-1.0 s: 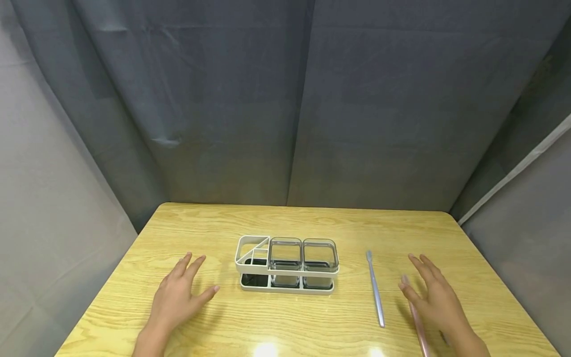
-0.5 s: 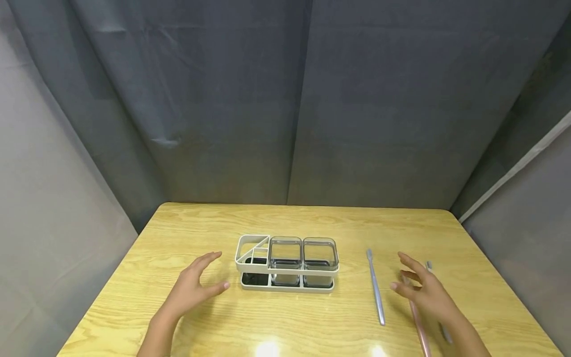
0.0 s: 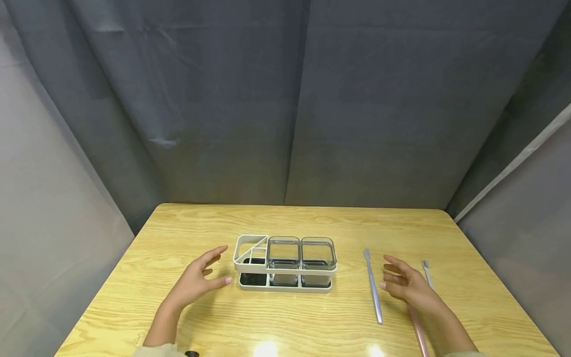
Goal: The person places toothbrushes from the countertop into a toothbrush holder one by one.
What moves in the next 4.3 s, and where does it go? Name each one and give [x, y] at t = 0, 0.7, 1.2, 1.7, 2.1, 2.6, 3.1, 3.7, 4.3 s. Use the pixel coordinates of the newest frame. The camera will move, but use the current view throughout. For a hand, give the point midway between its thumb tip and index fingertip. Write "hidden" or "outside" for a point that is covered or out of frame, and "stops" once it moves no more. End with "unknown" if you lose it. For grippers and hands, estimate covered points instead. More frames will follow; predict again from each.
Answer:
purple toothbrush: [373, 286] [373, 286] [373, 286] [373, 285] [374, 285] [375, 285] [375, 281] [372, 273] [369, 262]
left hand: [238, 259] [244, 252] [248, 247] stops
right hand: [389, 267] [381, 272] [378, 274] [376, 276] [377, 276] [379, 276] [380, 271] [378, 264] [374, 254]

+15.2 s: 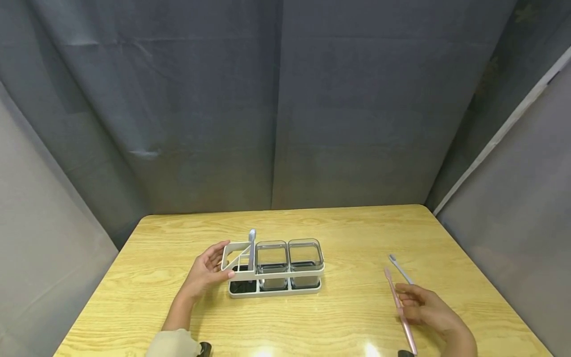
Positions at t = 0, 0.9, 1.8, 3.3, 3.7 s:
pink toothbrush: [401, 311] [393, 308] [375, 295] [323, 251] [309, 238]
right hand: [402, 294] [396, 298] [378, 282] [328, 242] [316, 232]

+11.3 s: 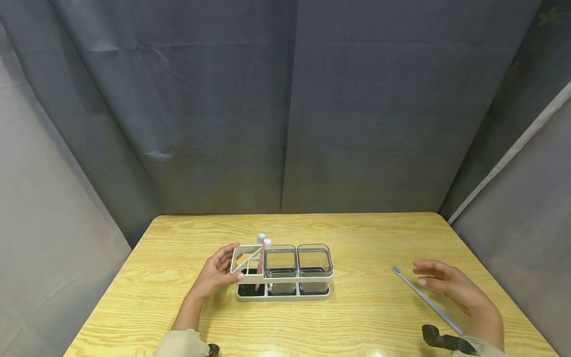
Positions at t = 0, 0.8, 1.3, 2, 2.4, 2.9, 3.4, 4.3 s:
light blue toothbrush: [428, 300] [428, 300] [434, 308] [439, 307] [439, 306] [433, 307] [422, 299] [394, 278]
right hand: [421, 269] [426, 282] [431, 289] [432, 291] [431, 292] [425, 291] [409, 281] [388, 262]

